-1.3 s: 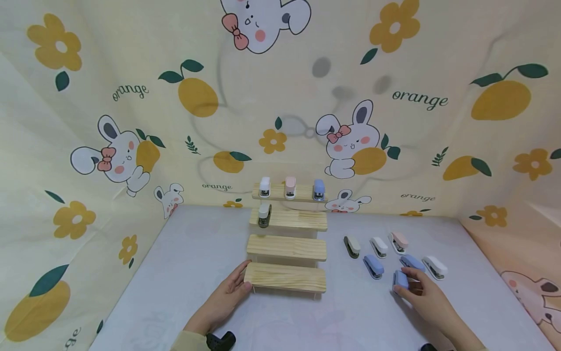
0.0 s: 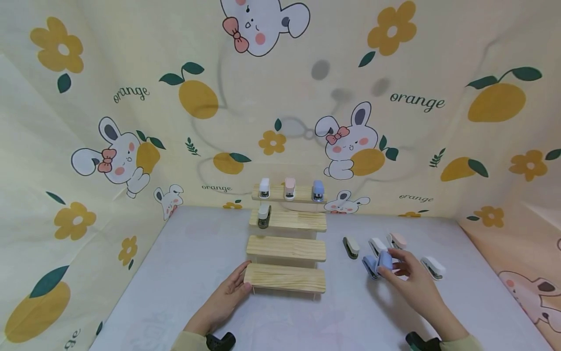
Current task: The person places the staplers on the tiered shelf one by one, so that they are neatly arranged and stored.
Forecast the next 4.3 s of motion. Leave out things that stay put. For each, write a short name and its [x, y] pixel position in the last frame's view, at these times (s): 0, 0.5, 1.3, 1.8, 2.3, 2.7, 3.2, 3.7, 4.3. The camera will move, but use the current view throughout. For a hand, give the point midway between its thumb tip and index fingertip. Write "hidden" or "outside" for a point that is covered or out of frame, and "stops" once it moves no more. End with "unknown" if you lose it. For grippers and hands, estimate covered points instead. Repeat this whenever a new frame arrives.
blue mini stapler: [385, 262] [365, 252] [334, 237] [315, 225] [296, 215] [290, 214] stops
right hand: [388, 258] [368, 250] [336, 235] [318, 223] [299, 214] [292, 213] [291, 216] [291, 214] [304, 221]

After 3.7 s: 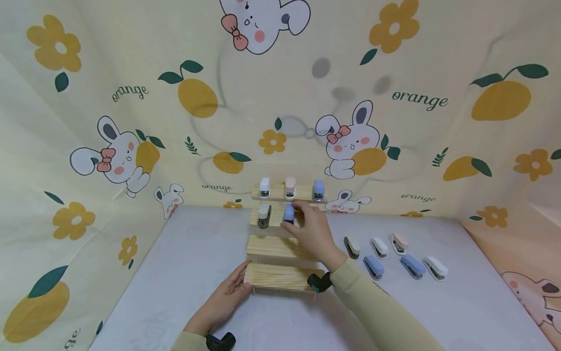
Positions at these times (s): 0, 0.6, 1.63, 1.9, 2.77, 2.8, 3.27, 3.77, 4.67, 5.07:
blue mini stapler: [373, 266] [373, 266] [373, 266] [373, 266] [373, 264] [373, 264] [374, 266] [373, 267] [372, 256] [366, 240]
right hand: [292, 214] [305, 221] [368, 247] [372, 252] [372, 259] [371, 259] [371, 261] [373, 264] [375, 252] [368, 238]

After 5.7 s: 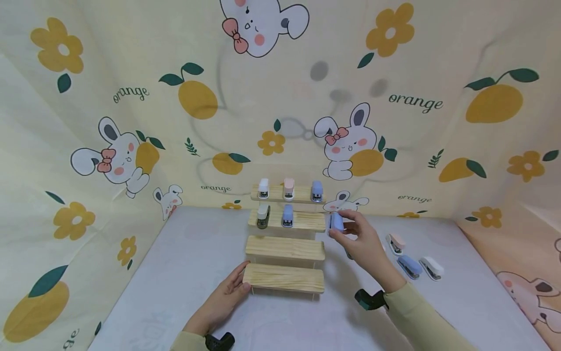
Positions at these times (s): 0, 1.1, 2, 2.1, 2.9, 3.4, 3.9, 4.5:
blue mini stapler: [337, 223] [315, 216] stops
right hand: [338, 221] [318, 214] [326, 216] [331, 217] [349, 234] [348, 237] [348, 239] [351, 242]

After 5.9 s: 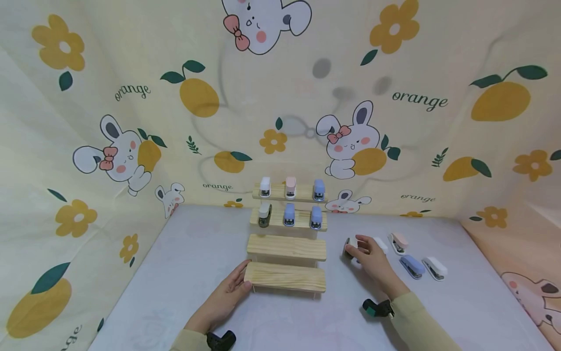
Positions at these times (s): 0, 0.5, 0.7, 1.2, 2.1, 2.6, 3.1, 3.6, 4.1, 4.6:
cream and olive green mini stapler: [351, 246] [347, 244] [344, 245] [337, 247] [295, 249] [271, 243] [263, 240] stops
right hand: [356, 240] [351, 243] [349, 243] [343, 247] [299, 250] [274, 243] [267, 240] [268, 246] [268, 246] [272, 249]

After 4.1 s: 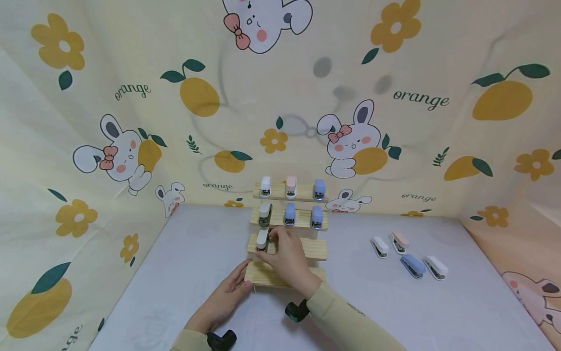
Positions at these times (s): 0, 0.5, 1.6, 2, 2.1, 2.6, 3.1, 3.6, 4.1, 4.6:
blue mini stapler: [413, 265] [413, 265] [413, 265] [413, 265] [413, 265] [412, 264] [411, 264] [409, 265] [408, 261] [387, 252]
right hand: [268, 245] [273, 249] [377, 251] [404, 252] [406, 253] [409, 257] [409, 260] [411, 261] [410, 256] [388, 250]

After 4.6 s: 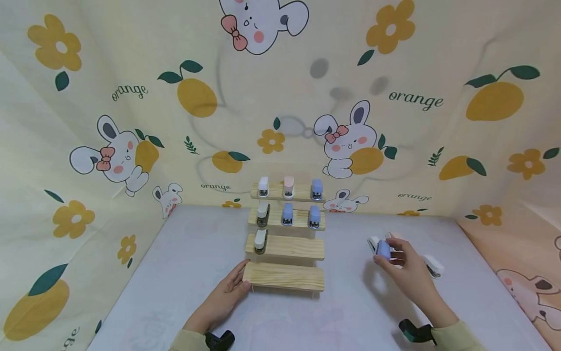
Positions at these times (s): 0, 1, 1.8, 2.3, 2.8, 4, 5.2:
blue mini stapler: [383, 251] [335, 249] [299, 247] [288, 243] stops
right hand: [385, 249] [336, 247] [300, 246] [289, 243] [288, 243] [299, 248] [367, 240]

